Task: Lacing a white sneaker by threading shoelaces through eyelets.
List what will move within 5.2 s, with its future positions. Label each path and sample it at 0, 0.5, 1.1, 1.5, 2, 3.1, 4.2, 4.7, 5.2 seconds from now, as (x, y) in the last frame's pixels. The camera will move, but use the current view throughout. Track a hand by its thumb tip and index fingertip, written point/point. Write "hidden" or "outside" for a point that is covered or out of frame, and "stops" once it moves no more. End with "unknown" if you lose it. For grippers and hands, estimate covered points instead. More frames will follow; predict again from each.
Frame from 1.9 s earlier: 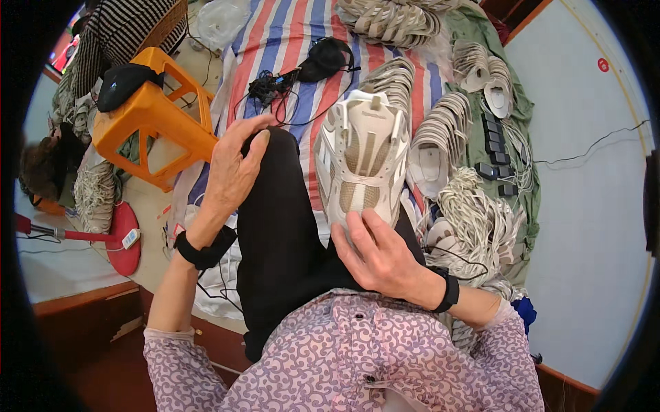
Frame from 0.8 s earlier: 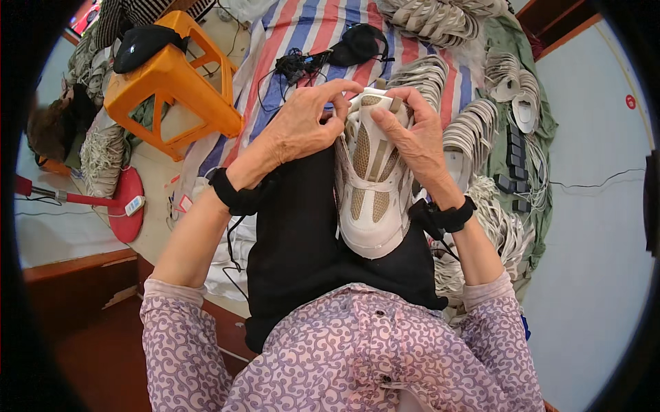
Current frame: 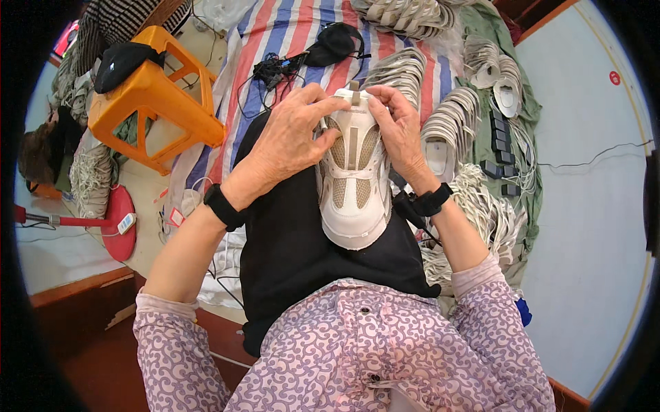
white and beige sneaker upper: (355, 167) (341, 155) stops
flat white shoelace: hidden hidden hidden (423, 213) (422, 215) (372, 232) (344, 185) (331, 180) (333, 181)
left hand: (329, 130)/(344, 106) (269, 128)/(278, 106) (225, 182)/(226, 175) (230, 187)/(229, 178) (226, 190)/(224, 184) (317, 235)/(323, 243) (141, 210)/(140, 213) (233, 185)/(230, 189) (294, 186)/(285, 209)
right hand: (371, 102)/(368, 93) (399, 149)/(396, 146) (456, 231)/(457, 231) (410, 227)/(410, 224) (409, 233)/(410, 233) (415, 232)/(401, 224) (536, 176)/(535, 173) (442, 164)/(428, 157) (368, 157)/(366, 162)

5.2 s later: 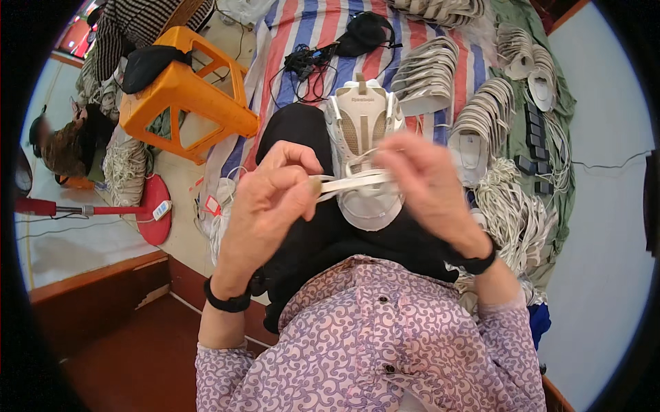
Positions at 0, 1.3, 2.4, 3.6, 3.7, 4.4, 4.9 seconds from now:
flat white shoelace: (353, 182) (384, 192) (379, 186) (371, 183) (371, 183) (347, 181) (348, 179)
left hand: (314, 188)/(306, 209) (268, 175)/(278, 164) (300, 193)/(308, 200) (299, 189)/(307, 198) (299, 189)/(307, 198) (301, 189)/(314, 183) (304, 151)/(318, 141)
right hand: (389, 158)/(388, 162) (466, 182)/(461, 182) (391, 155)/(391, 153) (386, 151)/(380, 147) (383, 149)/(378, 144) (371, 169)/(362, 161) (316, 127)/(306, 126)

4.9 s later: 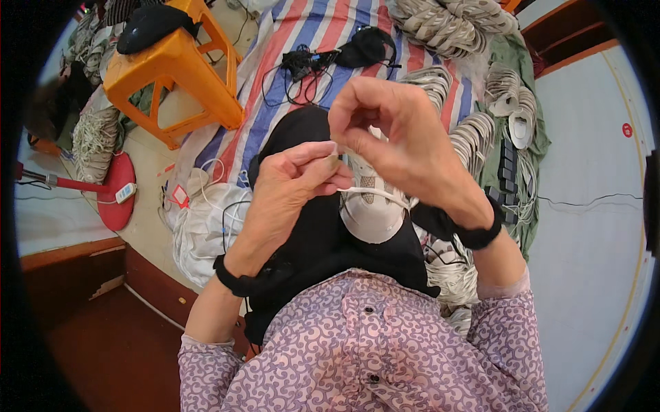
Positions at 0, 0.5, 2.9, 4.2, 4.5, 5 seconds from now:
flat white shoelace: (375, 193) (386, 177) (442, 235) (368, 165) (381, 170) (380, 171)
left hand: (330, 156)/(341, 148) (347, 130)/(356, 133) unknown
right hand: (358, 135)/(350, 132) (396, 106)/(396, 103) (549, 207)/(545, 186) (526, 247)/(524, 244) (418, 185)/(414, 180) (403, 174)/(398, 170)

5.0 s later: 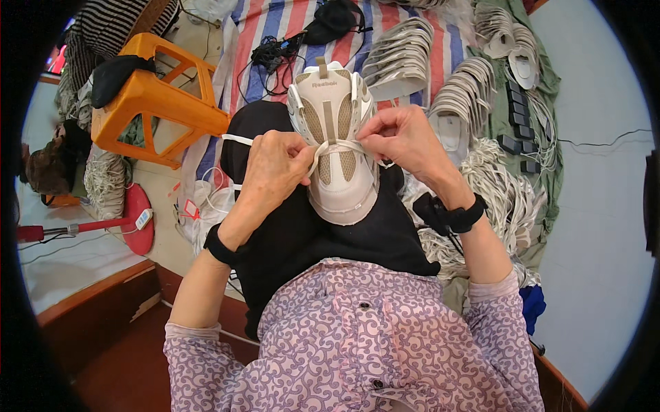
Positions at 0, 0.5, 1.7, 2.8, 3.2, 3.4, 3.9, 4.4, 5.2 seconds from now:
flat white shoelace: (339, 145) (320, 150) (326, 155) (326, 159) (320, 156) (329, 154) (346, 144) (335, 145) (357, 140)
left hand: (313, 148)/(307, 161) (294, 144)/(305, 141) (318, 163)/(315, 143) (310, 162)/(312, 147) (306, 155)/(308, 144) (307, 152)/(310, 143) (293, 156)/(300, 138) (315, 182)/(317, 175) (331, 146)/(343, 135)
right hand: (367, 143)/(361, 140) (328, 134)/(321, 130) (338, 144)/(336, 139) (329, 153)/(328, 149) (329, 147)/(325, 140) (332, 136)/(333, 128) (464, 40)/(458, 33) (369, 107)/(369, 100) (430, 64)/(431, 53)

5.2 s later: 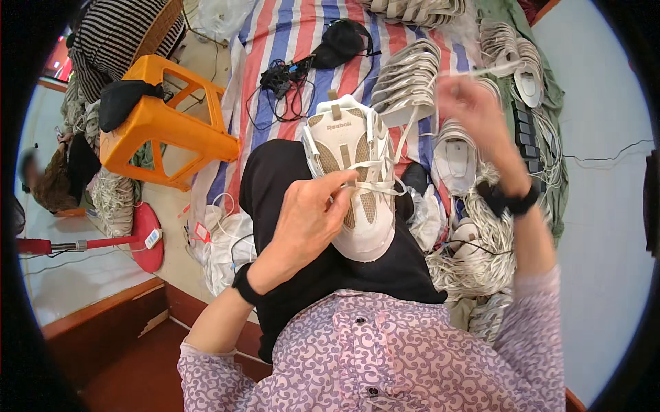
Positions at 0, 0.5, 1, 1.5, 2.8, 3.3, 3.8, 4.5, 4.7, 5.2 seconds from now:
white and beige sneaker upper: (353, 178) (354, 179) (354, 178) (378, 167) (364, 178) (350, 180) stops
flat white shoelace: (369, 182) (378, 177) (368, 170) hidden hidden (360, 182) (360, 183) (350, 179) stops
left hand: (344, 190)/(356, 178) (365, 169)/(368, 163) (359, 161)/(362, 160) (380, 154)/(376, 147) (373, 179)/(372, 169) (332, 156)/(351, 154) (324, 155)/(341, 152) (53, 223)/(48, 206) (38, 249)/(36, 235) (292, 191)/(297, 164)
right hand: (441, 101)/(442, 89) (385, 184)/(390, 186) (384, 176)/(382, 171) (398, 157)/(403, 151) (318, 117)/(308, 99) (388, 191)/(389, 185) (391, 185)/(391, 184) (384, 176)/(378, 172) (379, 174)/(372, 169) (385, 195)/(379, 189)

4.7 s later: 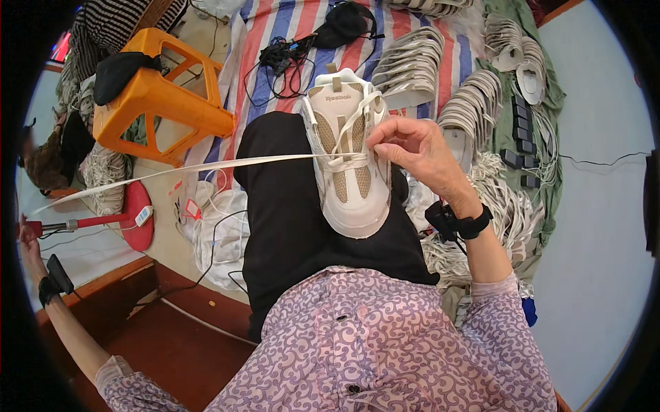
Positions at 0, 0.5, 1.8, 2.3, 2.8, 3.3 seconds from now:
flat white shoelace: (346, 159) (349, 158) (345, 162) (343, 189) (346, 144) (348, 156)
left hand: (29, 231)/(27, 218) (289, 164)/(295, 137) (45, 251)/(43, 235) unknown
right hand: (378, 151)/(372, 146) (384, 172)/(378, 166) (550, 98)/(540, 76) (585, 198)/(587, 189) (568, 251)/(567, 244) (449, 162)/(444, 156)

